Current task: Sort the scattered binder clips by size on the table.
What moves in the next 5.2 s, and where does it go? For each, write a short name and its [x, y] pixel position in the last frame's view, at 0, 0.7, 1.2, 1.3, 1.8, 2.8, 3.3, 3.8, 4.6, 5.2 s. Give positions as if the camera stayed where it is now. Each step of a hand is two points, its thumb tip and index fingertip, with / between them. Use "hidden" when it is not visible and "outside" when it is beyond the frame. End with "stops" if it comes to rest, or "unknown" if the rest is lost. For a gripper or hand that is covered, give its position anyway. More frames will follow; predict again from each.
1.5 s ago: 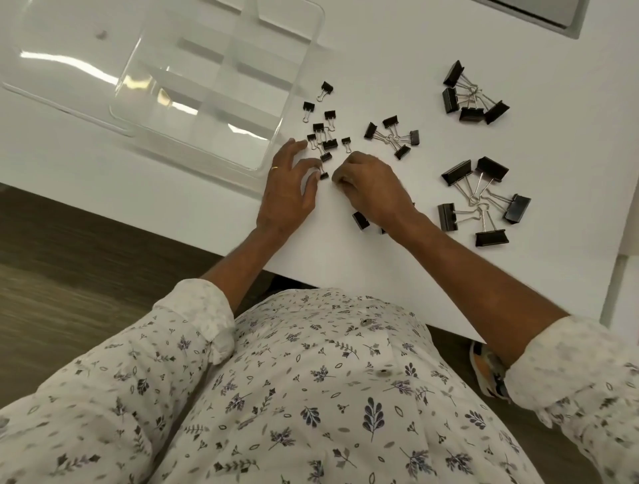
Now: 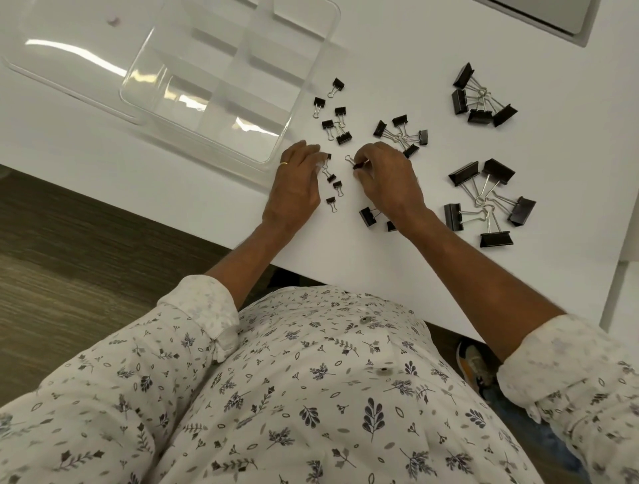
medium-small black binder clip: [343, 138] [343, 139] [347, 140] [346, 138] [351, 138] [351, 138] [349, 139] [387, 159] [392, 153] [392, 153]
small black binder clip: [337, 86] [337, 86] [337, 86] [337, 86] [337, 86] [345, 95] [349, 106] stops
small black binder clip: [357, 165] [362, 161] [360, 163] [358, 166] [367, 115] [356, 119] stops
small black binder clip: [318, 104] [318, 104] [318, 104] [318, 98] [317, 102] hidden hidden hidden hidden [342, 126]
small black binder clip: [327, 126] [327, 126] [328, 128] [328, 129] [329, 131] [333, 118] hidden hidden [348, 136] [348, 136]
tiny black binder clip: [327, 158] [327, 172] [327, 182] stops
left hand: [311, 170]/[323, 158] [331, 191]/[333, 181] [325, 135]/[328, 118] [329, 132]/[328, 116] [334, 128]/[326, 121] [325, 134]/[321, 98] [316, 142]/[330, 91] [332, 118]/[337, 79] [342, 144]/[339, 98] [313, 195]/[322, 185]
right hand: [360, 172]/[360, 163] [357, 164]/[352, 139] [353, 169]/[351, 141] [354, 173]/[350, 144] [361, 120]/[361, 95] [365, 94]/[343, 98] [355, 149]/[354, 143] [387, 167]/[393, 155] [412, 163]/[418, 157] [355, 208]/[347, 193]

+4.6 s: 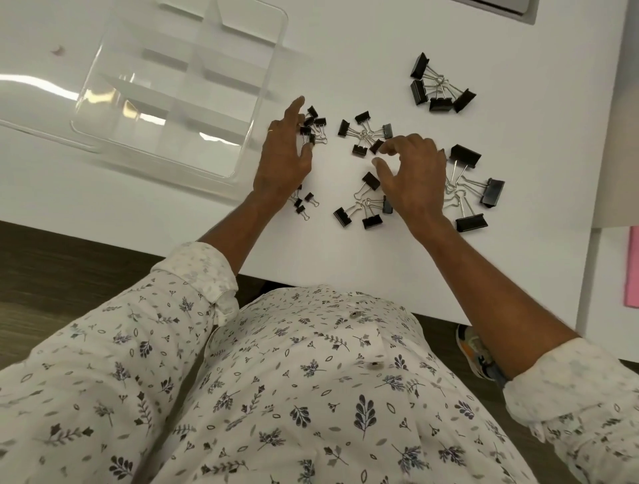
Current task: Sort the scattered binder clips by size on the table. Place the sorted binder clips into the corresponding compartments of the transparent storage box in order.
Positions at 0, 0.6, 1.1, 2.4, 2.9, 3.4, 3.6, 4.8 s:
tiny black binder clip: [310, 198] [310, 198] [300, 205] hidden [325, 183] [269, 144] [241, 153] [241, 153]
tiny black binder clip: [297, 186] [297, 186] [284, 196] hidden [245, 170] [212, 134] [210, 134] [196, 135]
tiny black binder clip: [298, 203] [298, 203] hidden hidden hidden [199, 138] [199, 141] [199, 157]
tiny black binder clip: [301, 210] [301, 210] [291, 207] hidden hidden hidden hidden [204, 163]
left hand: [307, 148]/[298, 102] [284, 202]/[293, 191] [283, 214]/[279, 204] [270, 216]/[281, 205] [214, 171]/[213, 155] [181, 124]/[187, 128] [169, 104]/[181, 118] [344, 232]/[351, 212]
right hand: [378, 159]/[384, 152] [327, 210]/[318, 196] [303, 214]/[305, 201] [307, 214]/[311, 207] [309, 167]/[290, 171] [249, 108]/[227, 134] [242, 97]/[215, 124] [362, 241]/[370, 223]

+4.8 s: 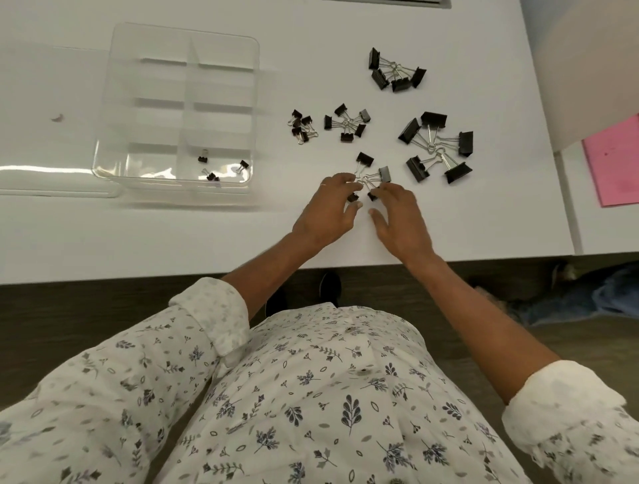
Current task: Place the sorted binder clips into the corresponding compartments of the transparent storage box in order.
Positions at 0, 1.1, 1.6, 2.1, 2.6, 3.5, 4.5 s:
medium black binder clip: [352, 198] [283, 156] [217, 112] [216, 122] [216, 130] stops
medium black binder clip: [372, 196] [326, 154] [246, 113] [240, 132] stops
medium black binder clip: [364, 160] [364, 160] [364, 160] [364, 160] [364, 160] [356, 181] [250, 106]
medium black binder clip: [384, 175] [384, 175] [384, 175] [384, 175] [384, 175] [381, 189] [303, 149]
left hand: [358, 205]/[358, 188] [287, 150]/[289, 137] [197, 76]/[217, 89] [231, 76]/[246, 87] [339, 147]/[342, 139] [350, 185]/[362, 172] [247, 104]/[245, 107]
right hand: [374, 211]/[376, 195] [338, 144]/[326, 146] [242, 87]/[235, 95] [298, 111]/[289, 101] [388, 170]/[382, 153] [388, 196]/[386, 181] [308, 143]/[306, 138]

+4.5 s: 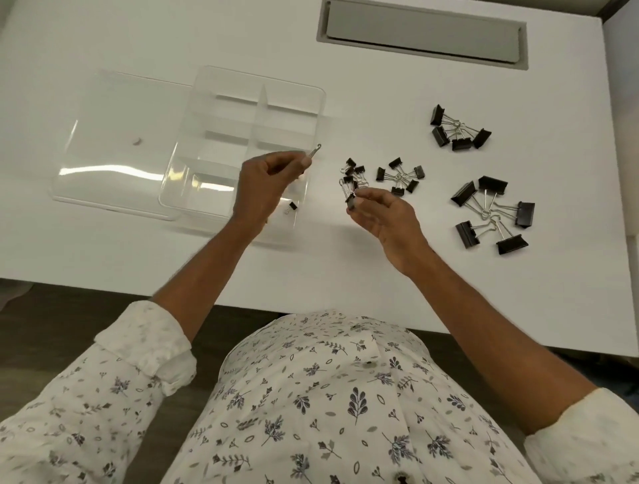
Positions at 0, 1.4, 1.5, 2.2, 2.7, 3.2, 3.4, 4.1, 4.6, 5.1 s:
medium black binder clip: [309, 158] [285, 151] stops
medium black binder clip: [351, 201] [289, 168] stops
small black binder clip: hidden hidden hidden hidden [343, 210] [341, 240] [339, 246] [318, 183] [287, 126] [281, 110]
small black binder clip: [364, 195] [364, 195] [364, 195] [364, 195] [364, 195] [364, 195] [344, 210] [355, 213] [316, 116] hidden
small black binder clip: hidden hidden hidden [358, 203] [362, 225] hidden hidden hidden [330, 118] hidden
left hand: [307, 160]/[304, 160] [346, 202]/[355, 186] [341, 205]/[353, 186] [329, 194]/[345, 177] [339, 213]/[335, 206] [340, 239]/[333, 232] [339, 246]/[332, 241] [320, 187]/[322, 180] [272, 99]/[289, 116] [266, 82]/[281, 98]
right hand: [358, 202]/[357, 196] [385, 207]/[373, 182] [383, 206]/[366, 181] [379, 207]/[367, 188] [366, 233]/[366, 221] [365, 220]/[354, 199] [355, 215]/[341, 202] [350, 194]/[347, 197] [335, 110]/[316, 113] [316, 82]/[307, 85]

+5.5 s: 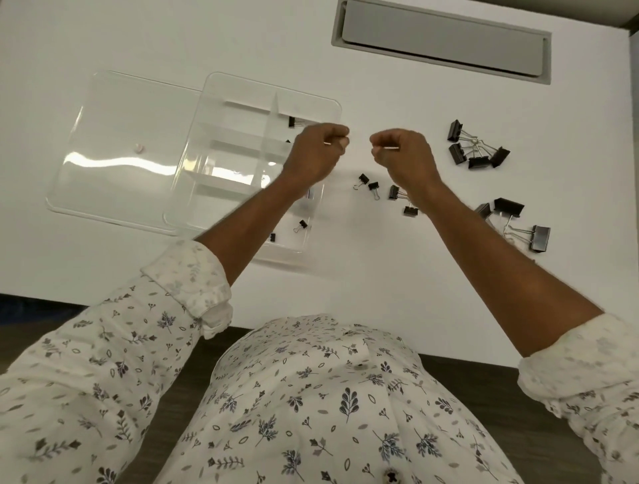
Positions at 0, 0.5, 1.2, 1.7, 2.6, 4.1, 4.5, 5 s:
medium-small black binder clip: [394, 193] [394, 193] [394, 193] [394, 193] hidden [378, 206] [373, 198] [372, 201]
medium-small black binder clip: [427, 206] [427, 206] [427, 206] [427, 206] hidden [420, 224] [411, 222] [399, 220]
small black binder clip: [363, 180] [367, 180] [359, 215] [347, 190] hidden hidden hidden hidden
small black binder clip: [373, 187] [373, 193] [372, 224] [376, 224] [310, 135] stops
left hand: [344, 146]/[348, 138] [348, 197]/[371, 159] [358, 220]/[361, 211] [358, 193]/[360, 185] [293, 118]/[297, 112] [381, 217]/[384, 210] [380, 208]/[383, 198] [376, 202]/[382, 192]
right hand: [379, 154]/[373, 146] [387, 213]/[374, 209] [381, 237]/[381, 228] [384, 234]/[378, 232] [347, 111]/[339, 102] [424, 233]/[427, 225] [423, 218]/[417, 205] [400, 222]/[403, 218]

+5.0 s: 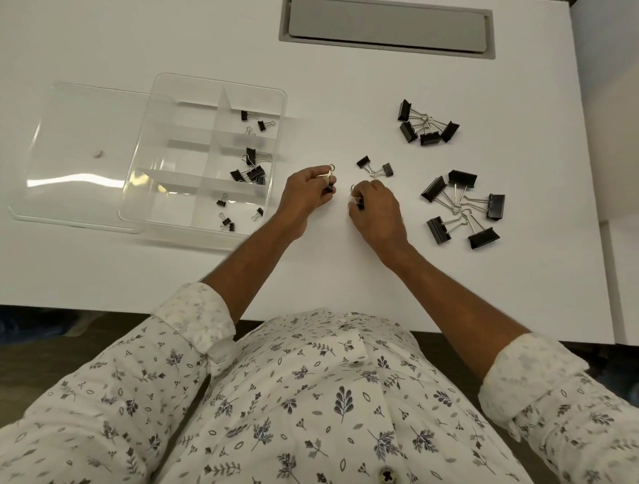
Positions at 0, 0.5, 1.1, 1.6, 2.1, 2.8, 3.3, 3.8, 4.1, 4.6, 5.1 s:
medium-small black binder clip: [386, 171] [386, 171] [386, 171] [386, 171] [383, 170] [379, 169] [382, 171] [336, 126] [259, 111] [196, 91] hidden
medium-small black binder clip: [363, 163] [363, 163] [363, 163] [363, 163] hidden hidden [356, 166] [313, 123] [237, 106] [193, 100] hidden
medium-small black binder clip: [329, 185] [301, 161] [199, 106] [192, 107] [185, 108] stops
medium-small black binder clip: [359, 202] [340, 171] [235, 105] [204, 127] [204, 127] [204, 127] [204, 127] [204, 127] hidden hidden hidden
medium-small black binder clip: hidden hidden [226, 111] [192, 124] [192, 124] [192, 124] [192, 124] [192, 124] [192, 124] hidden hidden
left hand: [326, 183]/[332, 172] [289, 161]/[298, 147] [159, 73]/[187, 86] [143, 68]/[176, 84] [271, 109]/[281, 116] [352, 171]/[370, 154] [350, 165]/[356, 163] [308, 120]/[312, 122] [233, 100]/[241, 103] [170, 77]/[182, 90] [194, 89]/[203, 103]
right hand: [355, 201]/[357, 197] [336, 166]/[332, 158] [218, 81]/[210, 92] [219, 68]/[203, 76] [334, 132]/[330, 119] [392, 187]/[381, 170] [383, 178]/[383, 167] [339, 128]/[335, 126] [265, 113]/[262, 111] [213, 95]/[206, 82] [251, 125]/[240, 113]

